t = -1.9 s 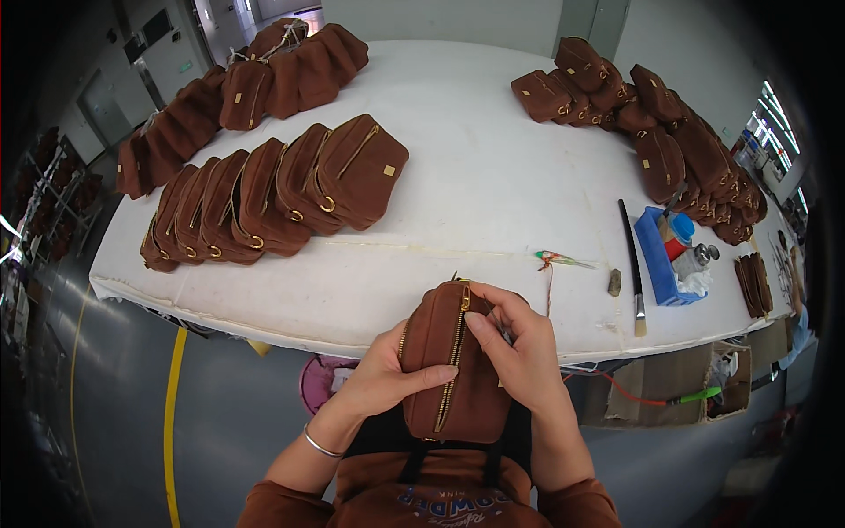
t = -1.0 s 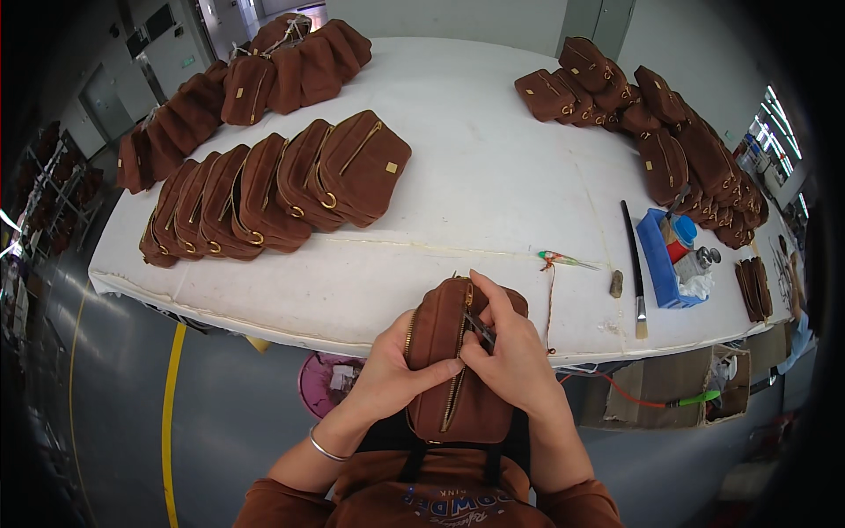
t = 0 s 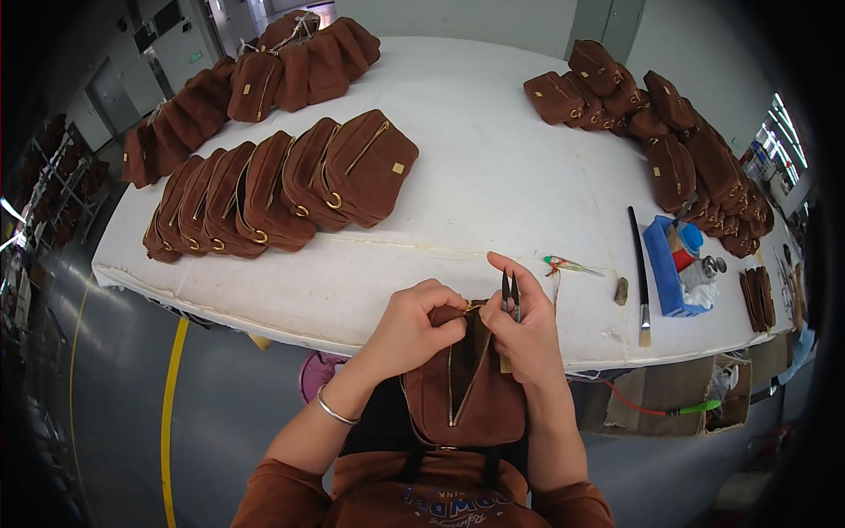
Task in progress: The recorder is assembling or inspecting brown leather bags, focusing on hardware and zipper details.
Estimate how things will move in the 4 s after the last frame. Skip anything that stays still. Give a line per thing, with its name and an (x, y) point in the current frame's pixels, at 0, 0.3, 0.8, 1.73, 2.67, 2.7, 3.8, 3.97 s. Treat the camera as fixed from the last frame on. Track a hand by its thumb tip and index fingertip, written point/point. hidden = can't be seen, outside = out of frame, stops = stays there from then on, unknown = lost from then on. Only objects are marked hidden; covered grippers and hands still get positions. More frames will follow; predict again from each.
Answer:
brown leather zip bag: (465, 374) (466, 372) (467, 368) (483, 357) (506, 334) (507, 335) (486, 297) (482, 299)
black metal thread snips: (511, 298) (507, 295) (572, 300) stops
left hand: (458, 325)/(460, 309) (466, 319)/(463, 300) (445, 329)/(418, 316) (459, 349)/(484, 330) (463, 368)/(492, 358) (463, 375)/(490, 365) (469, 372)/(488, 340) (461, 377)/(481, 343)
right hand: (484, 313)/(491, 261) (480, 309)/(486, 261) (545, 293)/(553, 265) (513, 349)/(534, 294) (523, 364)/(524, 339) (523, 366)/(523, 345) (495, 357)/(539, 291) (491, 362)/(537, 289)

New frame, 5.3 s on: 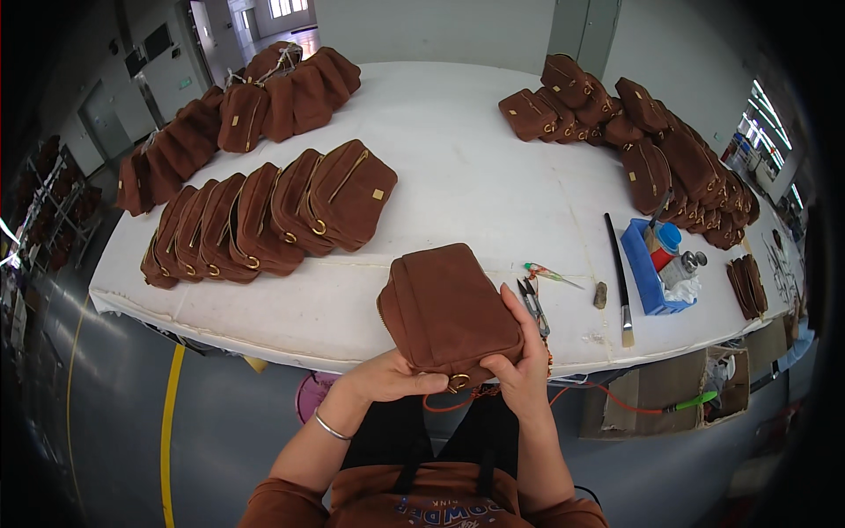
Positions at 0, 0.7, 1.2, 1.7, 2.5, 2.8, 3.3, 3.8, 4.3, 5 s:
brown leather zip bag: (449, 313) (427, 342) (422, 343) (419, 342) (420, 346) (417, 359) (422, 346) (412, 321) (422, 316) (407, 283)
left hand: (440, 383)/(466, 354) (455, 344)/(453, 313) (448, 344)/(445, 315) (434, 345)/(436, 316) (441, 350)/(438, 318) (435, 362)/(434, 328) (397, 323)/(430, 311) (350, 286)/(393, 270) (371, 293)/(411, 277) (350, 255)/(400, 236)
right hand: (473, 361)/(508, 292) (519, 315)/(474, 314) (505, 322)/(464, 321) (506, 320)/(465, 318) (504, 320)/(467, 318) (504, 338)/(482, 318) (483, 343)/(486, 320) (505, 344)/(506, 324) (417, 385)/(429, 373) (378, 437)/(383, 429)

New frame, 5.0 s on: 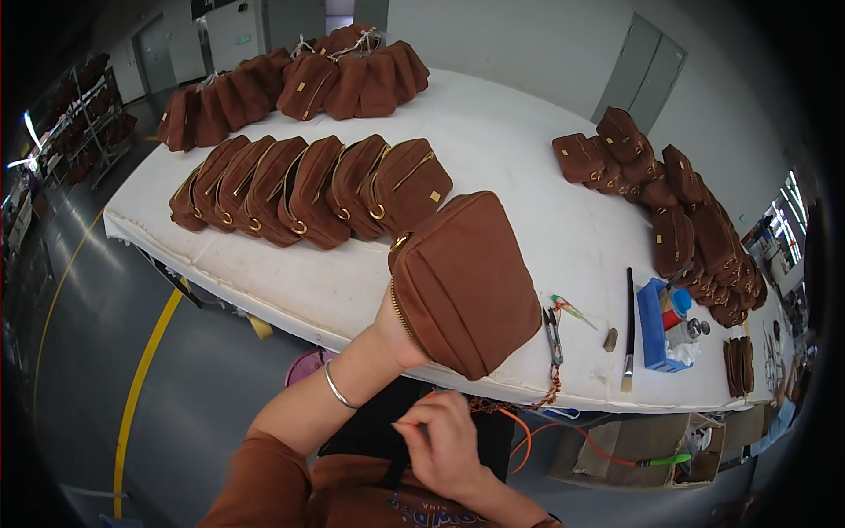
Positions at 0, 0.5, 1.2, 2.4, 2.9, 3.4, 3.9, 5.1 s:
brown leather zip bag: (465, 284) (483, 289) (485, 330) (479, 325) (487, 324) (493, 326) stops
left hand: (418, 245)/(470, 239) (456, 289)/(479, 282) (487, 369)/(501, 336) (482, 387)/(466, 307) (481, 381)/(488, 359) (481, 388)/(490, 361) (480, 390)/(491, 370) (411, 312)/(446, 300)
right hand: (395, 425)/(405, 418) (385, 419)/(389, 411) (533, 357)/(556, 322) (514, 363)/(538, 342) (522, 365)/(549, 338) (516, 376)/(547, 343) (502, 387)/(505, 389) (524, 382)/(587, 337)

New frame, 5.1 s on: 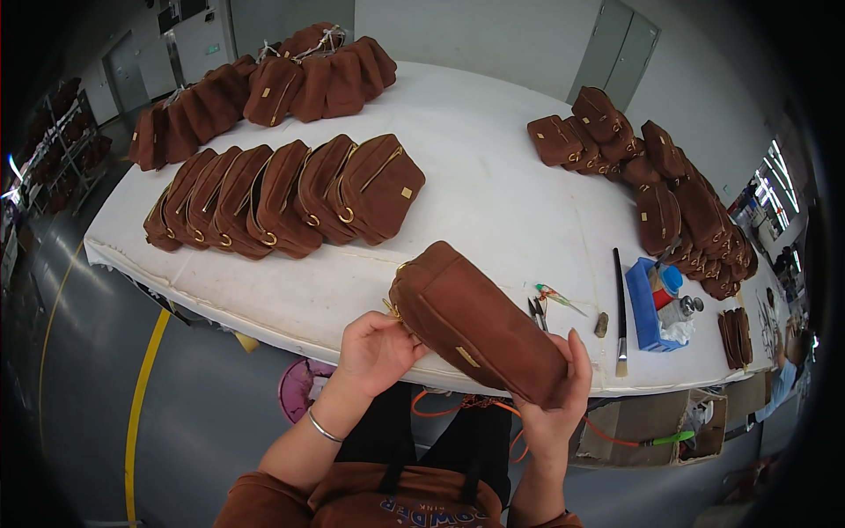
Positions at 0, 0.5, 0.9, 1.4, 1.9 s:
brown leather zip bag: (478, 323) (481, 331) (490, 342) (472, 347) (480, 351)
left hand: (389, 316)/(424, 301) (396, 318)/(428, 301) (428, 361)/(440, 346) (412, 352)/(439, 324) (418, 373)/(443, 344)
right hand: (512, 380)/(575, 329) (521, 365)/(558, 319) (526, 359)/(562, 315) (547, 346)/(552, 321) (544, 341)/(548, 324)

